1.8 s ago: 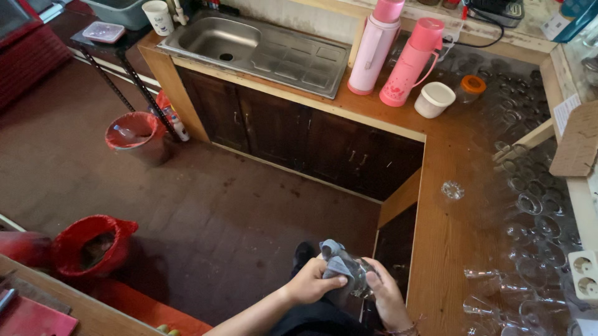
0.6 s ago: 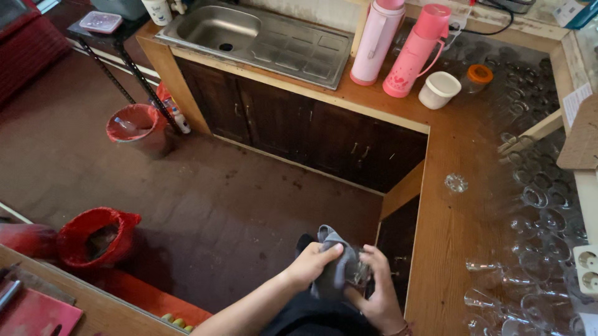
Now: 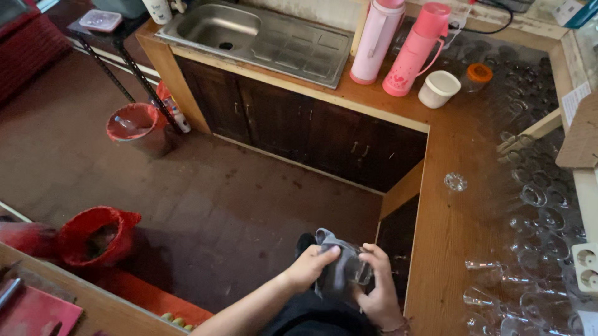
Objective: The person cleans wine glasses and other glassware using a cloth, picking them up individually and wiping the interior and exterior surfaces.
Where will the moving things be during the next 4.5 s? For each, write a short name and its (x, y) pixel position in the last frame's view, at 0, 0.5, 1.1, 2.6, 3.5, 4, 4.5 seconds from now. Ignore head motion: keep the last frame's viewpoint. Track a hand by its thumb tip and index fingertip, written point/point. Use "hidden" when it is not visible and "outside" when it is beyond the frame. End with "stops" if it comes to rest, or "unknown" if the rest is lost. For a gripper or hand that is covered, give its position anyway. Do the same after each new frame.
grey cloth: (333, 261) (327, 260) (332, 252) (328, 244) (329, 252) (338, 252) (332, 252)
short clear glass tumbler: (353, 269) (347, 264) (354, 274) (337, 273) (360, 275) (371, 273) (356, 278)
left hand: (335, 247)/(346, 257) (332, 247)/(343, 257) (344, 277)/(347, 277) (320, 238)/(332, 231) (333, 280)/(336, 244) (346, 267)/(341, 237) (333, 248)/(338, 245)
right hand: (349, 283)/(362, 256) (347, 282)/(356, 254) (365, 270)/(352, 259) (345, 299)/(357, 273) (356, 293)/(379, 262) (363, 286)/(389, 262) (346, 299)/(374, 260)

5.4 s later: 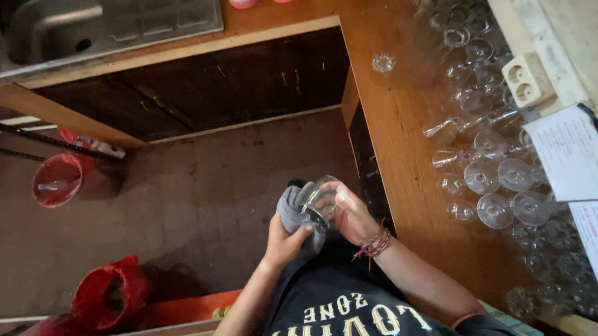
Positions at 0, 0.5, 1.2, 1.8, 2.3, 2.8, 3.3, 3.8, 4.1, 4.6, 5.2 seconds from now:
grey cloth: (297, 211) (284, 194) (286, 192) (281, 193) (285, 197) (278, 198) (290, 200) (267, 193) (261, 183) (271, 179) (298, 194)
short clear glass tumbler: (323, 199) (352, 181) (407, 187) (471, 218) (514, 239) (513, 237) (504, 238) stops
short clear glass tumbler: (383, 63) (383, 63) (383, 63) (383, 63) (383, 63) (383, 63) (383, 63) (383, 63) (382, 70) (367, 112) (405, 224)
left hand: (308, 225)/(299, 194) (265, 211)/(282, 190) (253, 197)/(272, 179) (237, 194)/(266, 174) (237, 203)/(263, 180) (231, 203)/(262, 185) (240, 203)/(270, 185) (220, 199)/(247, 181) (216, 190)/(243, 174) (229, 181)/(259, 166) (255, 187)/(291, 172)
right hand: (341, 193)/(326, 188) (387, 178)/(351, 165) (372, 198)/(391, 173) (437, 253)/(452, 255) (466, 235)/(503, 223) (471, 232)/(516, 228) (416, 229)/(434, 235) (364, 88)/(373, 78) (356, 77)/(375, 49) (357, 122)/(371, 96) (392, 228)/(413, 209)

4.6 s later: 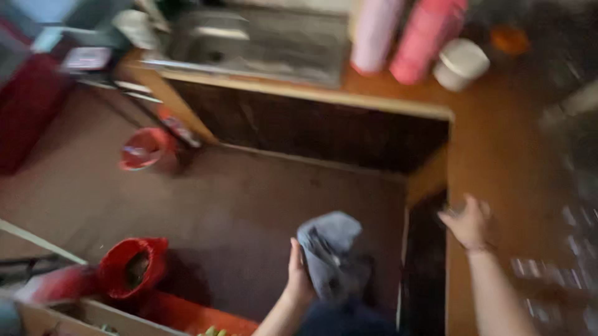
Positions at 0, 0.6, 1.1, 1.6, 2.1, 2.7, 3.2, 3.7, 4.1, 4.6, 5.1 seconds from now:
grey cloth: (333, 252) (360, 288) (356, 287) (363, 292) (359, 294) (359, 297) (359, 301) (364, 303) (356, 299) (339, 287) (341, 279)
short clear glass tumbler: (458, 211) outside outside outside outside outside stops
left hand: (290, 239)/(324, 232) (319, 267)/(359, 261) (316, 260)/(355, 255) (325, 263)/(367, 262) (324, 264)/(360, 262) (322, 269)/(362, 268) (324, 269)/(363, 269) (331, 270)/(368, 270) (318, 267)/(351, 264) (302, 260)/(336, 261) (308, 256)/(337, 260)
right hand: (441, 216)/(467, 195) outside outside outside outside outside outside outside outside (374, 295)/(387, 308) (384, 303)/(396, 313)

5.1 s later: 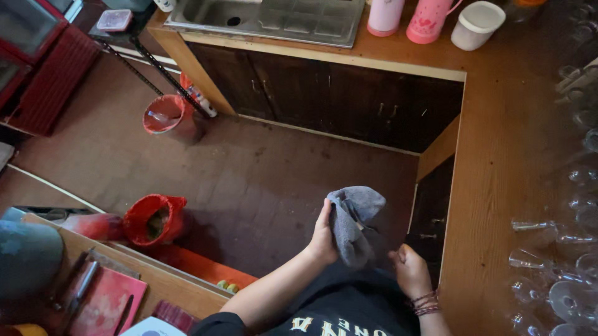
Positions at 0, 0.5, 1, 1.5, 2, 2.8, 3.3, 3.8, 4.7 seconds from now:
grey cloth: (355, 222) (355, 223) (350, 225) (351, 227) (345, 226) (347, 229) (341, 231) (345, 230) (357, 231)
left hand: (325, 199)/(352, 205) (323, 198)/(352, 206) (318, 200)/(346, 207) (320, 202)/(350, 205) (313, 204)/(342, 203) (316, 197)/(332, 197) (311, 199)/(330, 198) (315, 203)/(338, 203) (324, 206)/(354, 207)
right hand: (392, 252)/(403, 262) (390, 246)/(388, 256) (389, 246)/(394, 253) (375, 272)/(379, 261) (380, 269)/(384, 263) (386, 283)/(389, 278) (396, 303)/(396, 304) (406, 295)/(400, 289) (391, 288)/(388, 274)

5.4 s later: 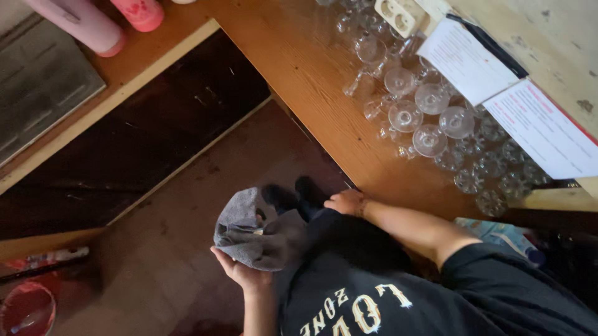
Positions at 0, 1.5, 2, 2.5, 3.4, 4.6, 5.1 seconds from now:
grey cloth: (257, 231) (261, 233) (258, 234) (257, 232) (259, 234) (245, 218) (245, 217)
left hand: (210, 251)/(229, 221) (218, 252)/(234, 226) (215, 253)/(232, 225) (213, 255)/(228, 228) (214, 253)/(230, 223) (206, 239)/(215, 219) (206, 238)/(215, 218)
right hand: (332, 208)/(331, 208) (335, 196)/(341, 198) (354, 203)/(353, 200) (319, 166)/(332, 170) (323, 171)/(335, 173) (315, 12)/outside (327, 7)/outside

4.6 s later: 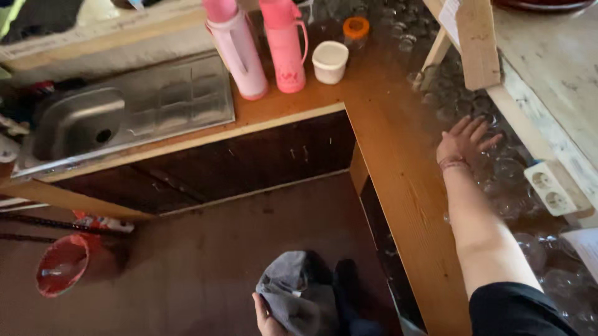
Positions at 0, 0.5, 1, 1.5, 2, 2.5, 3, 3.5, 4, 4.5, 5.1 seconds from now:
grey cloth: (295, 292) (298, 293) (290, 286) (287, 265) (296, 267) (294, 292) (281, 314) (280, 278) (285, 237) (286, 224) (284, 237)
tall slim clear glass: (429, 100) (429, 100) (429, 100) (427, 94) (372, 117) (290, 282) (317, 275) (419, 101) (419, 84) (408, 87) hidden
left hand: (251, 295)/(267, 277) (254, 295)/(270, 278) (250, 287)/(266, 272) (246, 269)/(263, 255) (259, 272)/(277, 253) (262, 292)/(288, 269) (245, 317)/(268, 290) (248, 285)/(266, 267) (253, 242)/(269, 229) (256, 228)/(271, 218) (252, 239)/(269, 228)
right hand: (443, 133)/(469, 115) (456, 133)/(468, 113) (418, 109)/(435, 90) (423, 111)/(425, 94) (381, 121)/(395, 111) (310, 297)/(319, 276) (343, 281)/(346, 265) (415, 109)/(417, 93) (418, 100)/(412, 91) (398, 102)/(408, 92) (391, 77)/(393, 78)

